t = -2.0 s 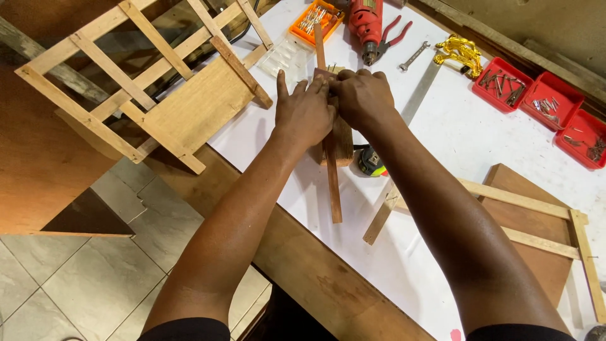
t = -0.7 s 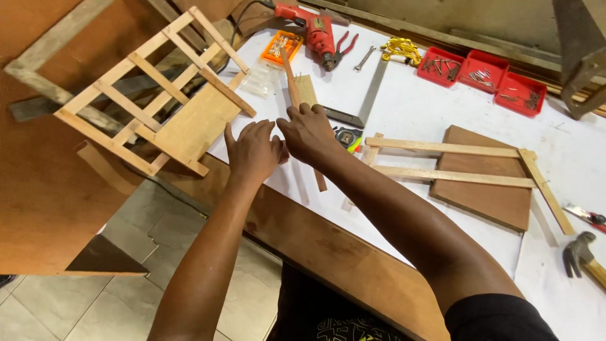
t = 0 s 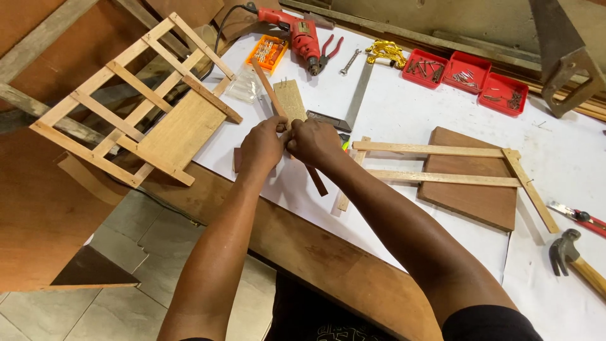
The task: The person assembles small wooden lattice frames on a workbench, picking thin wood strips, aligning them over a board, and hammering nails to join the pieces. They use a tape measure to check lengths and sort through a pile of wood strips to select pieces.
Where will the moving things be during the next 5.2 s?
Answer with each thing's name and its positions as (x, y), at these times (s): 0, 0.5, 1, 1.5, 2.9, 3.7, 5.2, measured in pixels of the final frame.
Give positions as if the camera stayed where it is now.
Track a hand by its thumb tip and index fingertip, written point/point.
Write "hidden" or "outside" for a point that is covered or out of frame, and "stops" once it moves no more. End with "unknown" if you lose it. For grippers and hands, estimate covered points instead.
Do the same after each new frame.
thin dark wood strip: (289, 128) (283, 128) (279, 138) (280, 145) (265, 142) stops
small four-strip wooden frame: (438, 166) (438, 166) (438, 166) (438, 166) (419, 164) (411, 163) (435, 163)
left hand: (287, 132)/(283, 121) (285, 131)/(278, 113) (277, 134)/(268, 113) (273, 150)/(279, 130) (502, 153)/(508, 134) (505, 153)/(503, 143) (516, 85)/(517, 78)
right hand: (293, 144)/(297, 136) (290, 137)/(286, 127) (280, 147)/(278, 130) (282, 153)/(284, 146) (529, 154)/(532, 146) (515, 150)/(515, 145) (532, 93)/(538, 91)

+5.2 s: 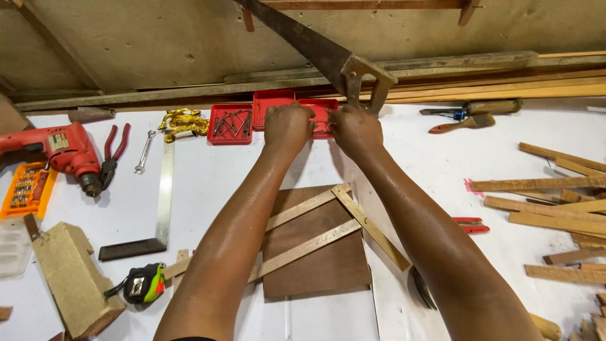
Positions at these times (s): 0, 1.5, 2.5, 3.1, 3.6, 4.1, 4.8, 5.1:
small four-strip wooden frame: (279, 234) (247, 258) (243, 275) (266, 283) (266, 283) (266, 283) (266, 283) (248, 259)
claw hammer with wooden handle: (540, 325) (540, 325) (540, 325) (540, 325) (540, 325) (517, 321) (396, 208) (381, 193)
left hand: (314, 125)/(312, 116) (326, 196)/(321, 189) (325, 194)/(321, 190) (410, 218)/(404, 203) (483, 288)/(479, 268) (483, 312)/(476, 309) (366, 188)/(369, 152) (324, 199)/(316, 180)
right hand: (331, 127)/(335, 123) (332, 188)/(333, 184) (331, 200)/(328, 189) (407, 219)/(407, 207) (479, 279)/(482, 264) (503, 324)/(506, 301) (396, 212)/(392, 187) (385, 198)/(382, 177)

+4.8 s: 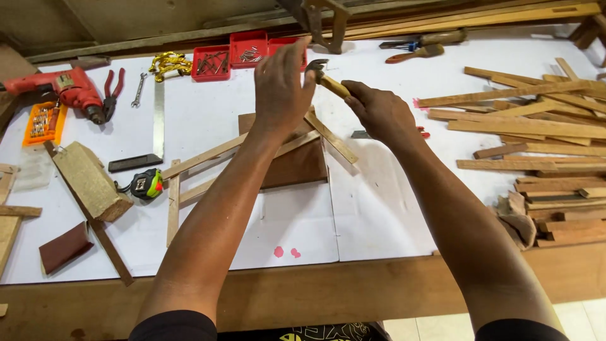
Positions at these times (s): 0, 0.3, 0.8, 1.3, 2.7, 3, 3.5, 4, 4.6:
claw hammer with wooden handle: (343, 92) (341, 92) (337, 100) (336, 103) (337, 106) (334, 95) (335, 107) (397, 129) (412, 168)
left hand: (319, 76)/(316, 42) (298, 110)/(291, 97) (305, 110)/(296, 108) (307, 113)/(295, 106) (308, 115)/(295, 108) (309, 116)/(297, 111) (309, 116)/(295, 109) (375, 113)/(371, 101) (403, 164)/(401, 151)
right hand: (344, 98)/(345, 84) (339, 94)/(340, 82) (334, 100)/(335, 92) (332, 103)/(334, 95) (333, 111)/(334, 98) (334, 100)/(333, 86) (337, 114)/(336, 101) (399, 141)/(406, 125) (425, 169)/(424, 149)

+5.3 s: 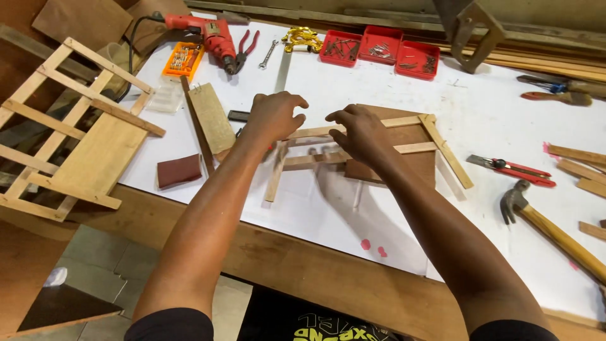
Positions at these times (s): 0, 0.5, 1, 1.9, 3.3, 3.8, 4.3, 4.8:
small four-strip wooden frame: (365, 142) (358, 138) (360, 142) (364, 140) (445, 130) (440, 132) stops
left hand: (302, 119)/(305, 105) (283, 141)/(292, 115) (290, 148)/(277, 92) (292, 129)/(291, 107) (363, 123)/(364, 119) (360, 125)/(357, 121) stops
right hand: (332, 134)/(329, 120) (306, 129)/(303, 121) (309, 126)/(308, 117) (312, 123)/(309, 117) (381, 125)/(380, 119) stops

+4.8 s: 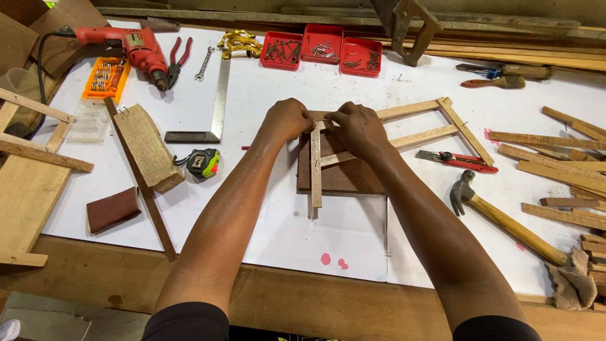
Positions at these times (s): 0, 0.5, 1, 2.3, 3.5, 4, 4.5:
small four-strip wooden frame: (393, 128) (409, 125) (393, 130) stops
black and green tape measure: (203, 163) (203, 163) (203, 163) (296, 118) (272, 123) (232, 164) (217, 167)
left hand: (310, 127)/(307, 123) (352, 126)/(345, 117) (339, 132)/(330, 119) (308, 131)/(302, 116) (283, 137)/(272, 125) (235, 183)/(235, 152) (344, 99)/(340, 91)
right hand: (329, 128)/(328, 118) (357, 138)/(356, 123) (341, 136)/(339, 121) (328, 110)/(327, 115) (292, 119)/(292, 119) (257, 163)/(252, 155) (352, 103)/(356, 100)

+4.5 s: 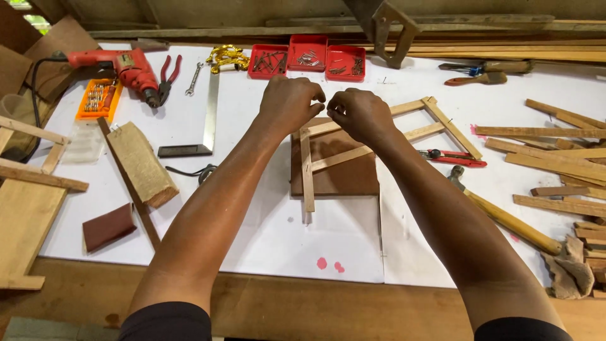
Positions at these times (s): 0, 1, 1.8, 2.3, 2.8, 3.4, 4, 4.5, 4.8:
small four-strip wooden frame: (383, 133) (383, 133) (383, 133) (370, 136) (368, 134) (363, 133) (381, 142) stops
claw hammer with wooden handle: (500, 215) (500, 215) (500, 215) (500, 215) (500, 215) (500, 215) (500, 215) (500, 215) (509, 226)
small metal nail: hidden hidden (311, 90) (293, 135) (289, 139) (287, 141) (299, 139) (310, 136) (310, 136)
left hand: (322, 109)/(318, 102) (327, 64)/(326, 60) (313, 97)/(307, 95) (295, 147)/(290, 134) (292, 149)/(289, 138) (293, 147)/(290, 137) (312, 131)/(310, 117) (445, 164)/(450, 150) (462, 198)/(466, 182)
right hand: (331, 113)/(335, 109) (332, 63)/(336, 65) (315, 88)/(316, 88) (300, 129)/(305, 127) (293, 135)/(298, 131) (291, 135)/(295, 132) (318, 133)/(318, 124) (451, 168)/(451, 158) (472, 202)/(477, 192)

